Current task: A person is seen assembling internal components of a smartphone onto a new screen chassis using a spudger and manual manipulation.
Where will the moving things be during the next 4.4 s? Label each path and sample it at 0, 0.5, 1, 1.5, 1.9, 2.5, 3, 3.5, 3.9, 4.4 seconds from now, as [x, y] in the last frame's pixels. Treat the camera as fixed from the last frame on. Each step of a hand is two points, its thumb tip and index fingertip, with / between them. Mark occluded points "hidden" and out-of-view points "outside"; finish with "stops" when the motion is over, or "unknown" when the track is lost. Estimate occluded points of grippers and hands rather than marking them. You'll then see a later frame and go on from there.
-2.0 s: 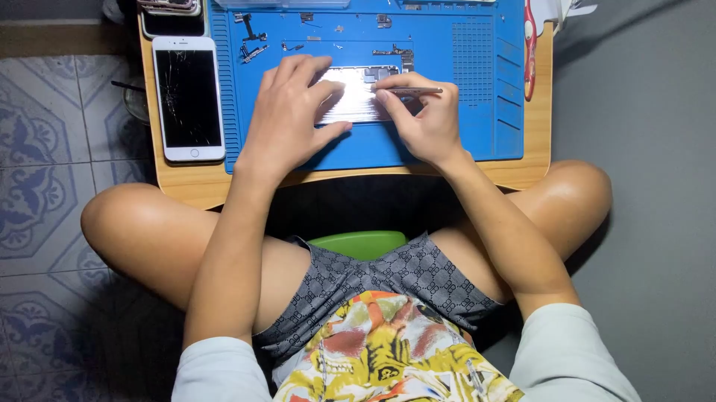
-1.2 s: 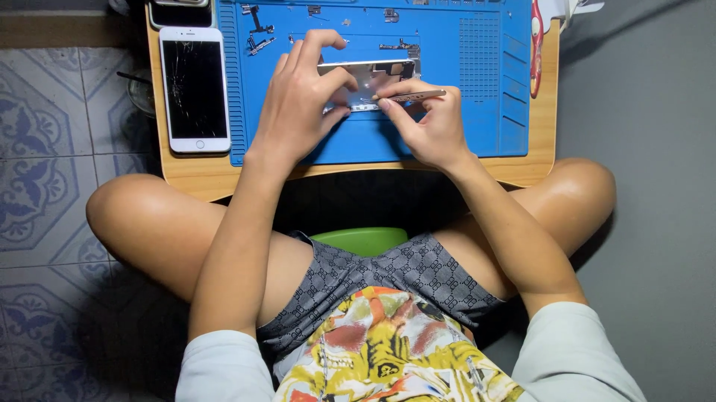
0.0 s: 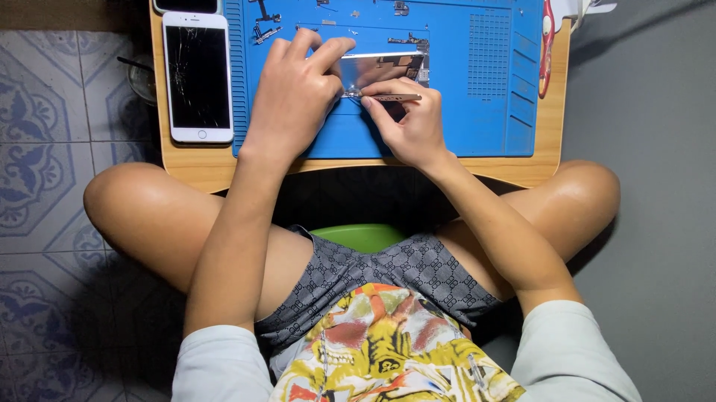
metal tweezers: [387, 97] [387, 98] [388, 97] [387, 98] [397, 96] [393, 104] [385, 108] [386, 109] [390, 109] [521, 46]
left hand: [323, 68]/[320, 87] [329, 72]/[322, 91] [333, 71]/[323, 90] [334, 74]/[322, 93] [332, 74]/[325, 89] [330, 78]/[327, 90] [332, 77]/[325, 92] [329, 77]/[324, 92] [329, 79]/[321, 94] [335, 81]/[321, 93]
right hand: [365, 96]/[363, 94] [364, 96]/[362, 94] [365, 97]/[363, 93] [364, 97]/[363, 94] [370, 93]/[370, 89] [369, 97]/[365, 91] [364, 103]/[358, 97] [364, 103]/[360, 97] [366, 101]/[361, 98] [509, 26]/[506, 12]

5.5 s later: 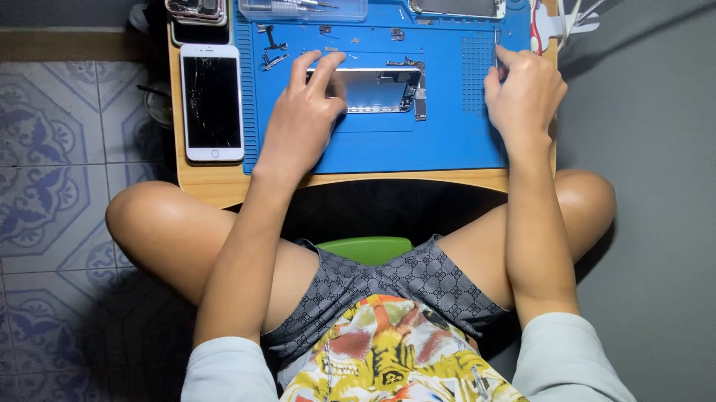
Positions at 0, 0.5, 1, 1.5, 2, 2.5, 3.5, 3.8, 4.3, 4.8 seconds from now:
metal tweezers: [498, 54] [493, 52] [489, 66] stops
blue precision screwdriver: hidden hidden hidden hidden [397, 97] [375, 106] [364, 91] stops
left hand: [329, 102]/[326, 114] [330, 100]/[327, 113] [336, 105]/[332, 113] [331, 105]/[327, 120] [339, 109]/[333, 119] [342, 107]/[331, 122] [340, 101]/[342, 112] stops

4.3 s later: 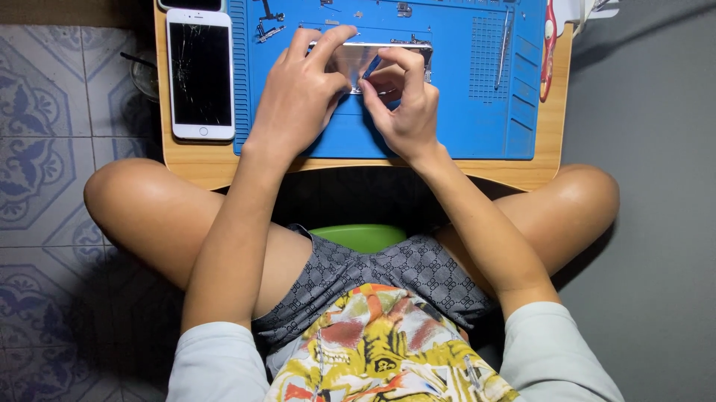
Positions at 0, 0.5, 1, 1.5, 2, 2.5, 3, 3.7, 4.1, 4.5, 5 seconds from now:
blue precision screwdriver: [368, 70] [374, 70] [387, 63] [389, 61] [389, 62] [377, 67] [372, 69] [370, 70] [367, 72] [360, 66] [358, 63]
left hand: [343, 83]/[334, 92] [343, 87]/[337, 94] [361, 92]/[353, 89] [363, 90]/[356, 87] [362, 88]/[356, 88] [345, 86]/[334, 97] [344, 85]/[332, 96] [345, 84]/[333, 94] [346, 85]/[333, 95] [346, 81]/[329, 97] [345, 82]/[326, 100]
right hand: [362, 81]/[382, 56] [364, 80]/[388, 54] [371, 75]/[407, 44] [373, 74]/[408, 45] [372, 74]/[407, 44] [365, 79]/[391, 53] [363, 81]/[385, 54] [361, 81]/[381, 55] [361, 82]/[377, 57] [357, 73]/[365, 54] [355, 64]/[365, 53]

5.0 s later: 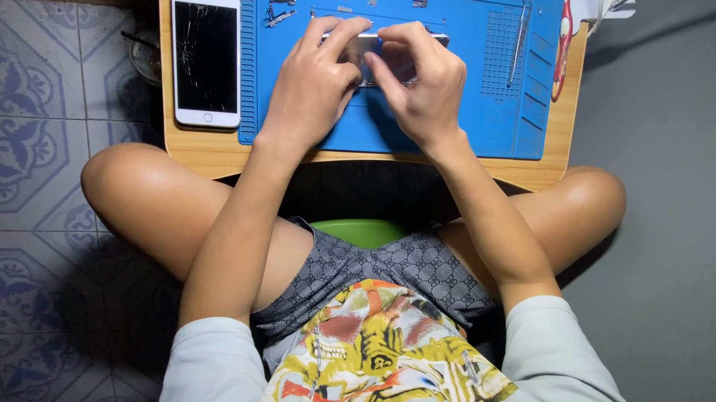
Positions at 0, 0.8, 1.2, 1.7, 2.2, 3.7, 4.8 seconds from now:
right hand: [371, 52]/[382, 41] [376, 38]/[370, 29] [369, 31]/[376, 38] [365, 30]/[370, 32] [365, 35]/[376, 40] [366, 42]/[383, 41] [370, 44]/[379, 38]

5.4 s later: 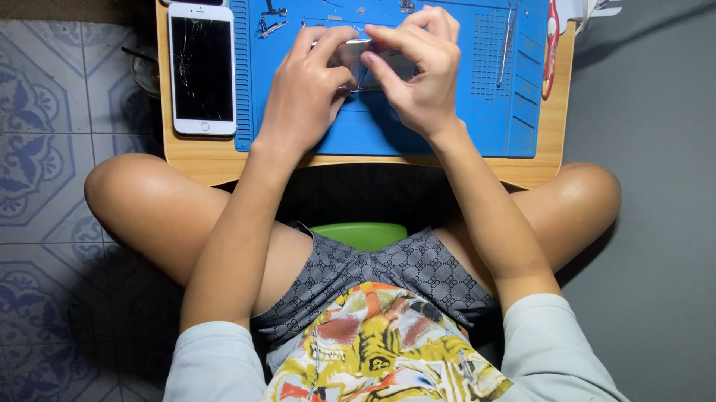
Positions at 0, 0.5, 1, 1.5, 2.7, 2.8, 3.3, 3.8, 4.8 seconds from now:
right hand: [364, 49]/[366, 30] [365, 51]/[362, 46] [359, 46]/[365, 45] [356, 45]/[360, 42] [364, 43]/[357, 41] [359, 44]/[358, 41] [355, 47]/[363, 48] stops

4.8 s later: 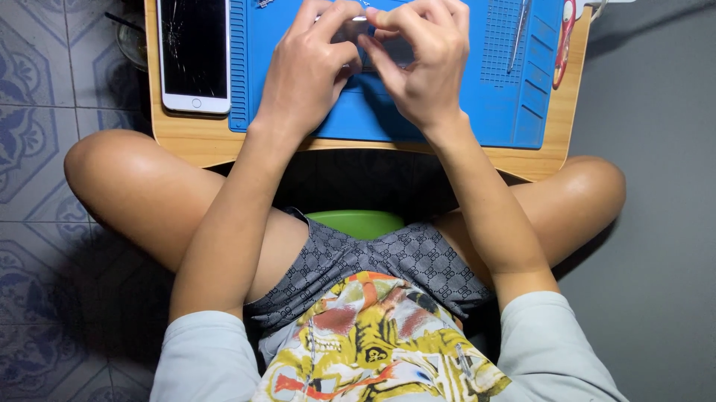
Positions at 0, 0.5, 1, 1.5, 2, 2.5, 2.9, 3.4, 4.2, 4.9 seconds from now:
left hand: [349, 57]/[342, 70] [350, 62]/[348, 70] [349, 61]/[347, 71] [350, 62]/[348, 71] [349, 59]/[344, 73] [351, 58]/[344, 71] [351, 58]/[344, 71] [359, 61]/[354, 62] [341, 52]/[353, 50] [345, 44]/[366, 22]
right hand: [362, 29]/[372, 26] [368, 18]/[371, 16] [364, 20]/[371, 16] [364, 24]/[374, 24] [361, 26]/[373, 24] [365, 24]/[387, 32] [367, 19]/[385, 29] outside [392, 75]/[387, 65] [387, 86]/[370, 69]

